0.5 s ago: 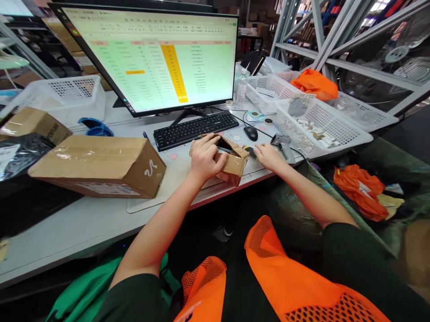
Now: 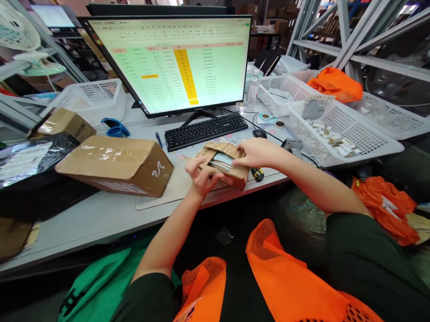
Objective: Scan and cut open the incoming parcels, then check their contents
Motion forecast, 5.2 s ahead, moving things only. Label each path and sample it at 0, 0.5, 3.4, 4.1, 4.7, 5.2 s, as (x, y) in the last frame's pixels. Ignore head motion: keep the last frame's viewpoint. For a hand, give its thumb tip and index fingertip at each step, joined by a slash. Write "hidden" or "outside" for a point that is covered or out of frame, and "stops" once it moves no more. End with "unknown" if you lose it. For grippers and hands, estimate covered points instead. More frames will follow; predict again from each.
small cardboard box: (226, 165) (235, 159) hidden hidden hidden hidden
clear oval zip case with blue trim: (222, 162) (233, 151) (264, 190) (211, 177) (229, 199) (229, 222)
beige bra pads: hidden hidden (263, 189) (211, 177) (228, 199) (230, 222)
left hand: (221, 176)/(213, 173) (213, 145)/(204, 152) unknown
right hand: (230, 163)/(238, 158) (252, 140)/(243, 134) (272, 200)/(281, 171) (237, 187)/(234, 182) (248, 179)/(251, 184) (246, 198)/(243, 195)

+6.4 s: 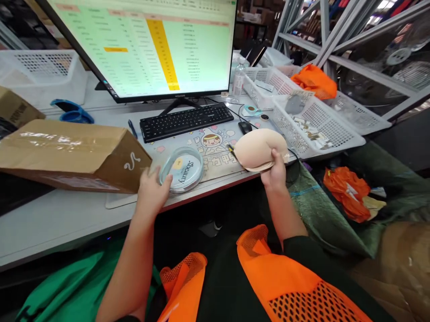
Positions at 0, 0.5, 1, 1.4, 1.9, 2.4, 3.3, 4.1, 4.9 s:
clear oval zip case with blue trim: (182, 170) (175, 175) (175, 175) (175, 175) (175, 175) (175, 175) (181, 169) (221, 213) (209, 227)
beige bra pads: (260, 149) (197, 200) (154, 245) (153, 254) (159, 237) (167, 247) (241, 177) (245, 215) (210, 230)
left hand: (174, 175)/(165, 169) (180, 198)/(183, 178) (97, 240)/(110, 222) (89, 277)/(123, 234) (95, 228)/(129, 207) (111, 223)/(150, 206) (189, 184)/(172, 169) (210, 238)/(207, 213) (210, 259)/(193, 243)
right hand: (274, 151)/(272, 141) (223, 231)/(206, 210) (156, 245)/(148, 226) (146, 256)/(146, 227) (164, 227)/(152, 208) (163, 227)/(156, 206) (239, 176)/(240, 164) (236, 206)/(240, 200) (220, 209)/(217, 194)

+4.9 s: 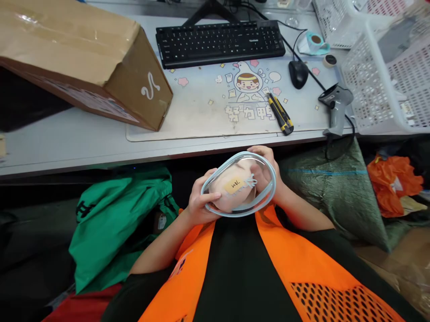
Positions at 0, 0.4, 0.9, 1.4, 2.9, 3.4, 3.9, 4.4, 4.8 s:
clear oval zip case with blue trim: (238, 184) (230, 187) (229, 205) (240, 207) (238, 199) (210, 203) (289, 158) hidden hidden
beige bra pads: (235, 186) (230, 188) (228, 209) (239, 213) (239, 202) (210, 206) (290, 156) hidden hidden
left hand: (229, 211)/(217, 195) (216, 227)/(200, 189) (217, 214)/(220, 178) (228, 224)/(236, 178) (228, 185)/(231, 175) (183, 195)/(185, 189) unknown
right hand: (252, 168)/(248, 150) (244, 175)/(242, 162) (251, 198)/(236, 179) (252, 200)/(232, 184) (230, 170)/(235, 173) (240, 208)/(240, 208) (310, 172)/(307, 155) (406, 178)/(401, 164) (286, 69)/(292, 57)

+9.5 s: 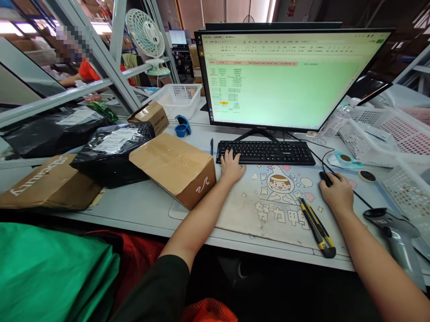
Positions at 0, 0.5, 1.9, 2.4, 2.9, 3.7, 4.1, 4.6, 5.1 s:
yellow and black utility knife: (317, 227) (317, 227) (317, 227) (317, 227) (317, 227) (317, 227) (317, 227) (317, 227) (313, 216)
long taped cardboard box marked 22: (175, 169) (175, 169) (175, 169) (151, 196) (205, 199) (207, 206) (172, 206) (168, 200) (205, 185)
grey barcode scanner: (396, 240) (396, 240) hidden (406, 240) (339, 274) (340, 266) (386, 227) (390, 225) (390, 225)
black computer mouse: (327, 179) (328, 178) (334, 184) stops
left hand: (244, 165)/(239, 154) (248, 164)/(243, 155) (107, 220)/(73, 199) (82, 215)/(104, 186) (167, 190)/(186, 173) (166, 244)/(170, 226) (138, 237)/(130, 217) (131, 227)/(123, 197) (170, 181)/(168, 170)

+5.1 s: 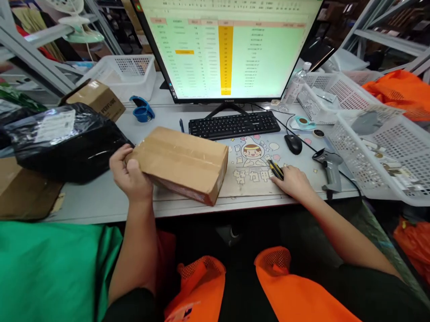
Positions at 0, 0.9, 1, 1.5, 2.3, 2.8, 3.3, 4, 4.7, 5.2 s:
yellow and black utility knife: (277, 171) (227, 207) (225, 207) (291, 165) (205, 247) (175, 233) (166, 232) (217, 197) (189, 208) (279, 169)
long taped cardboard box marked 22: (180, 165) (181, 177) (180, 177) (160, 191) (137, 195) (134, 192) (129, 191) (151, 186) (185, 195) (183, 193)
left hand: (139, 165)/(133, 156) (198, 205)/(201, 208) (197, 204)/(202, 208) (127, 238)/(132, 234) (107, 226)/(118, 189) (163, 218)/(150, 205) (161, 220)/(149, 206) (108, 193)/(96, 175) (175, 215)/(157, 209) (125, 222)/(83, 214)
right hand: (273, 175)/(281, 174) (222, 209)/(220, 185) (220, 208)/(219, 186) (287, 161)/(288, 154) (219, 220)/(213, 201) (190, 220)/(190, 195) (189, 222)/(189, 194) (231, 185)/(227, 170) (222, 187)/(221, 179) (285, 167)/(284, 163)

